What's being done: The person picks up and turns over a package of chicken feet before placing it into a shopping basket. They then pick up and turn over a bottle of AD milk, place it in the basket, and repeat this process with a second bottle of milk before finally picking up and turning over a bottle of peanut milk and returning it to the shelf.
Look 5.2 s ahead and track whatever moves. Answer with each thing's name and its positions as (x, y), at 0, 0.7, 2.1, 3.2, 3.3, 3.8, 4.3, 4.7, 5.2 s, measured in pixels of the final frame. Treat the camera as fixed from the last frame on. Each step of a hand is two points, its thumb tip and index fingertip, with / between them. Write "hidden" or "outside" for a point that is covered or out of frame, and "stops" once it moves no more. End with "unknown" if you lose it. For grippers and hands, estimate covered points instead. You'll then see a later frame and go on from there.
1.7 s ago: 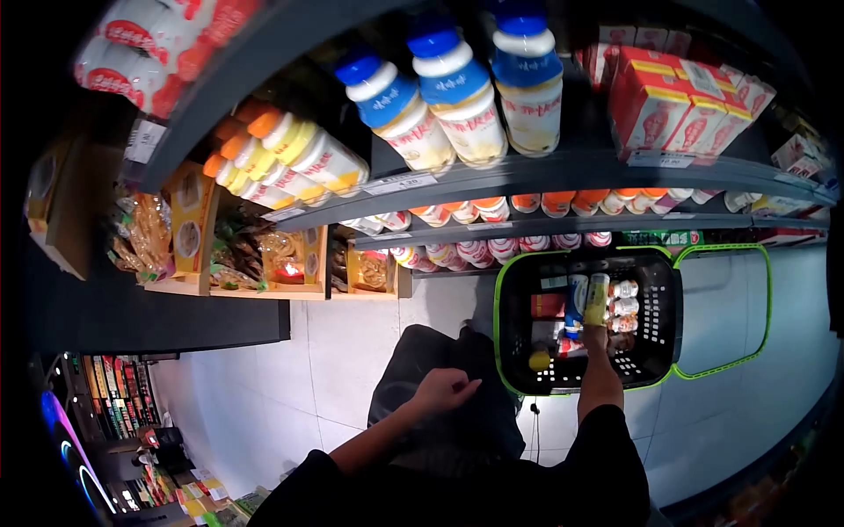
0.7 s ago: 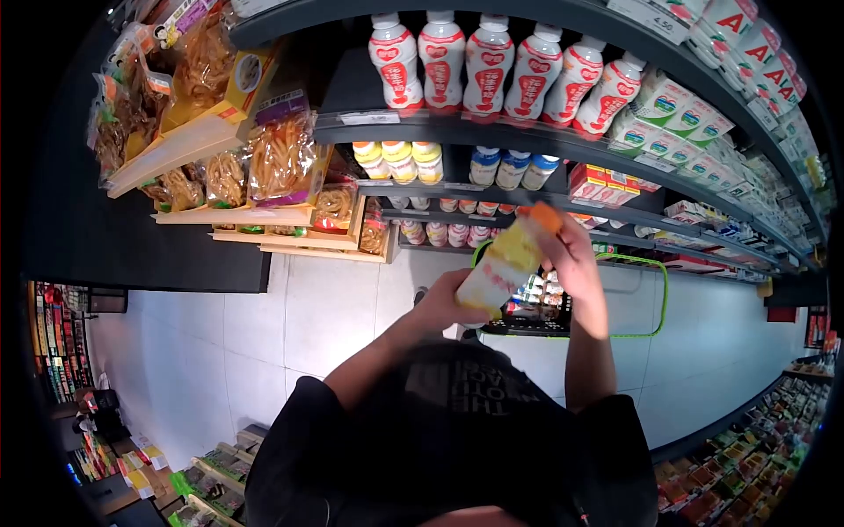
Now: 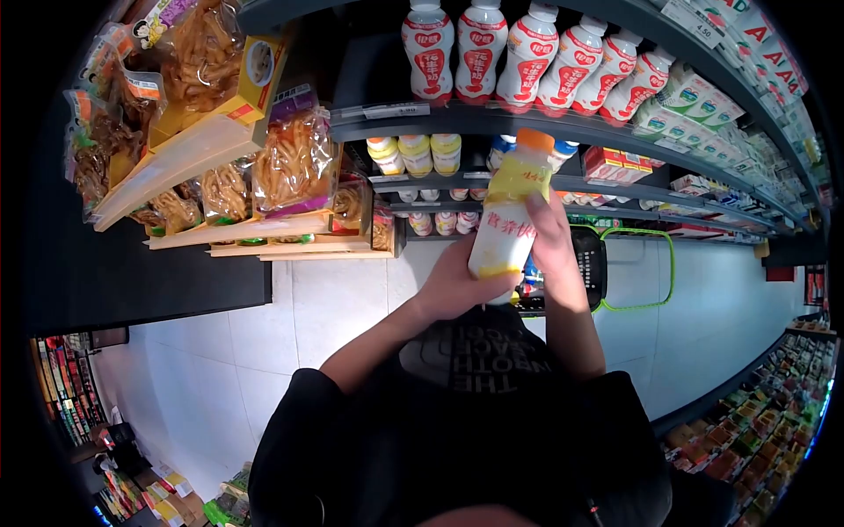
yellow and white drink bottle with orange cap: (512, 211) (536, 215) (545, 213) (508, 227) (511, 234) (483, 180) (475, 153) stops
left hand: (514, 279)/(512, 248) (552, 290)/(532, 245) (565, 274)/(550, 239) (517, 284)/(504, 253) (514, 292)/(499, 257) (486, 209)/(490, 198) (490, 178)/(493, 168) (492, 180)/(482, 154) (484, 194)/(479, 180)
right hand: (534, 187)/(505, 175) (575, 188)/(551, 178) (583, 185)/(561, 180) (544, 183)/(527, 181) (547, 182)/(530, 181) (497, 200)/(503, 172) (479, 165)/(486, 142) (474, 139)/(476, 128) (484, 150)/(488, 138)

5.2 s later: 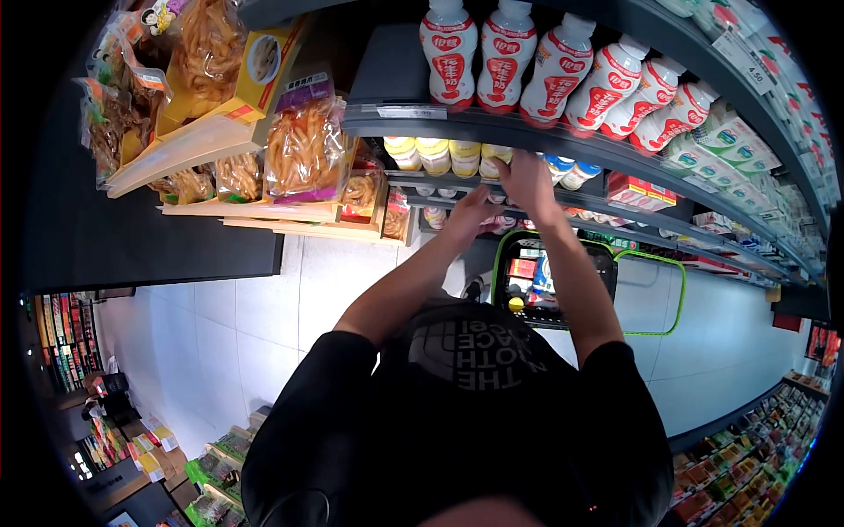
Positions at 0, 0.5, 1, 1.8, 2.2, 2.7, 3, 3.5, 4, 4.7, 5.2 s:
blue and white drink bottle with blue cap: (541, 273) (541, 273) (541, 273) (541, 273) (541, 273) (542, 267) (549, 272) (545, 331) (611, 330) (620, 308) (620, 318)
left hand: (496, 206)/(495, 189) (363, 324)/(364, 332) (472, 279)/(460, 278) (407, 328)/(404, 330) (472, 319)/(461, 322) (462, 292)/(455, 294) (458, 310)/(452, 313) (499, 344)/(505, 300) (584, 372)/(600, 351) (595, 331)/(614, 329) (593, 340)/(609, 327)
right hand: (501, 161)/(508, 148) (549, 348)/(550, 356) (525, 314)/(528, 321) (527, 353)/(528, 358) (534, 296)/(546, 299) (530, 284)/(545, 283) (546, 276)/(549, 285) (569, 335)/(572, 331) (644, 309)/(616, 268) (625, 312)/(615, 260) (622, 330)/(618, 280)

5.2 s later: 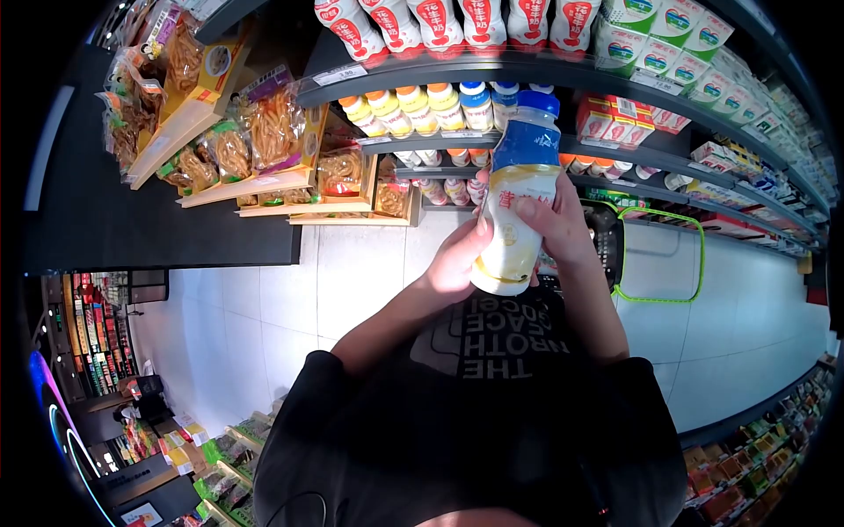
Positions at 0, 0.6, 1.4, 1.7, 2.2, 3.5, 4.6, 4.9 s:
blue and white drink bottle with blue cap: (517, 194) (531, 200) (543, 197) (534, 195) (518, 196) (544, 225) (532, 229) (525, 233)
left hand: (478, 218)/(530, 224) (493, 221)/(540, 225) (512, 223)/(549, 215) (503, 221)/(540, 213) (486, 218)/(528, 225) (532, 268)/(547, 233) (508, 227)/(537, 233) (485, 213)/(542, 248)
right hand: (515, 202)/(510, 155) (528, 207)/(523, 163) (541, 205)/(536, 156) (531, 201)/(526, 156) (517, 197)/(509, 163) (584, 174)/(559, 151) (580, 167)/(532, 148) (573, 172)/(526, 152)

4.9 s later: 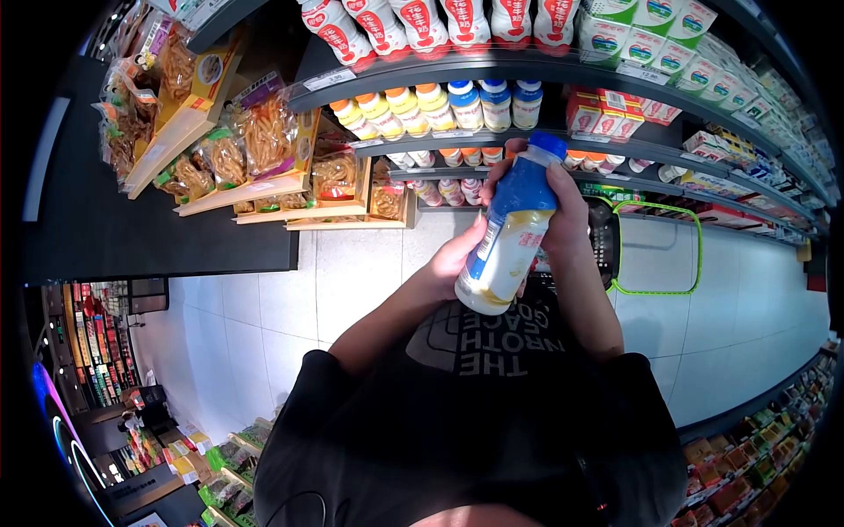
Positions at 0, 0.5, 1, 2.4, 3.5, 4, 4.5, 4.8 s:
blue and white drink bottle with blue cap: (513, 225) (514, 216) (510, 217) (551, 144) (556, 109) stops
left hand: (473, 207)/(532, 240) (512, 254)/(528, 228) (492, 237)/(529, 242) (538, 205)/(520, 166) (520, 236)/(511, 221) (409, 274)/(399, 273) (441, 269)/(435, 265) (450, 269)/(447, 265)
right hand: (557, 162)/(510, 145) (535, 150)/(519, 145) (536, 144)/(513, 142) (552, 156)/(564, 123) (552, 98)/(559, 85) (575, 240)/(581, 241) (539, 337)/(542, 334) (551, 326)/(549, 330)

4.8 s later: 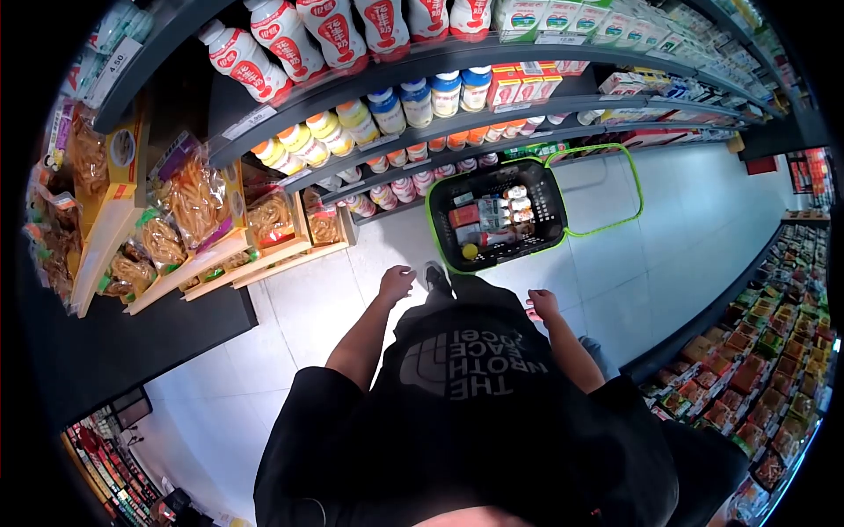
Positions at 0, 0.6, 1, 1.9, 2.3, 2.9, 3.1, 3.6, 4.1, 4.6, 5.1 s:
red and white peanut milk bottle: (497, 238) (497, 238) (497, 238) (497, 238) (497, 238) (497, 238) (483, 238) (480, 217) (460, 171) (504, 160) (486, 148)
left hand: (416, 273)/(410, 270) (418, 317)/(415, 318) (507, 271)/(498, 273) (494, 289)/(487, 291) (429, 305)/(424, 305) (409, 284)/(403, 282) (405, 274)/(399, 272) (437, 240)/(454, 251) (448, 146)/(489, 146) (534, 171)/(520, 109) (542, 165)/(489, 103)
right hand: (527, 291)/(526, 296) (554, 301)/(555, 303) (591, 282)/(592, 287) (581, 271)/(582, 277) (537, 283)/(540, 285) (489, 241)/(489, 230) (481, 239)/(483, 229) (474, 232)/(476, 205) (492, 259)/(518, 198) (527, 259)/(500, 224) (505, 245)/(499, 195)

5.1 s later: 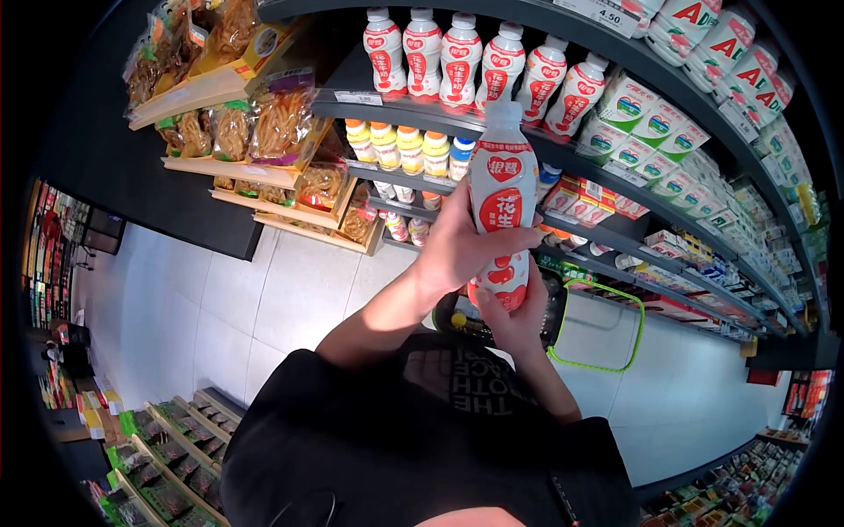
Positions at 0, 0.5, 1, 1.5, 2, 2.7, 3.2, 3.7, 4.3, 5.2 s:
red and white peanut milk bottle: (502, 211) (438, 164) (379, 150) (369, 149) (368, 164) (369, 171) (365, 172) (356, 161) (364, 168) (356, 162)
left hand: (532, 239)/(521, 180) (444, 177)/(450, 141) (359, 147)/(373, 120) (339, 148)/(356, 123) (320, 122)/(363, 127) (324, 121)/(361, 133) (315, 145)/(356, 116) (307, 144)/(341, 107) (310, 127)/(351, 115) (330, 140)/(351, 123)
right hand: (476, 288)/(495, 253) (404, 240)/(437, 203) (346, 220)/(385, 175) (335, 215)/(360, 175) (324, 228)/(345, 195) (333, 240)/(345, 216) (345, 245)/(332, 227) (343, 216)/(327, 215) (348, 228)/(348, 204) (316, 223)/(333, 203)

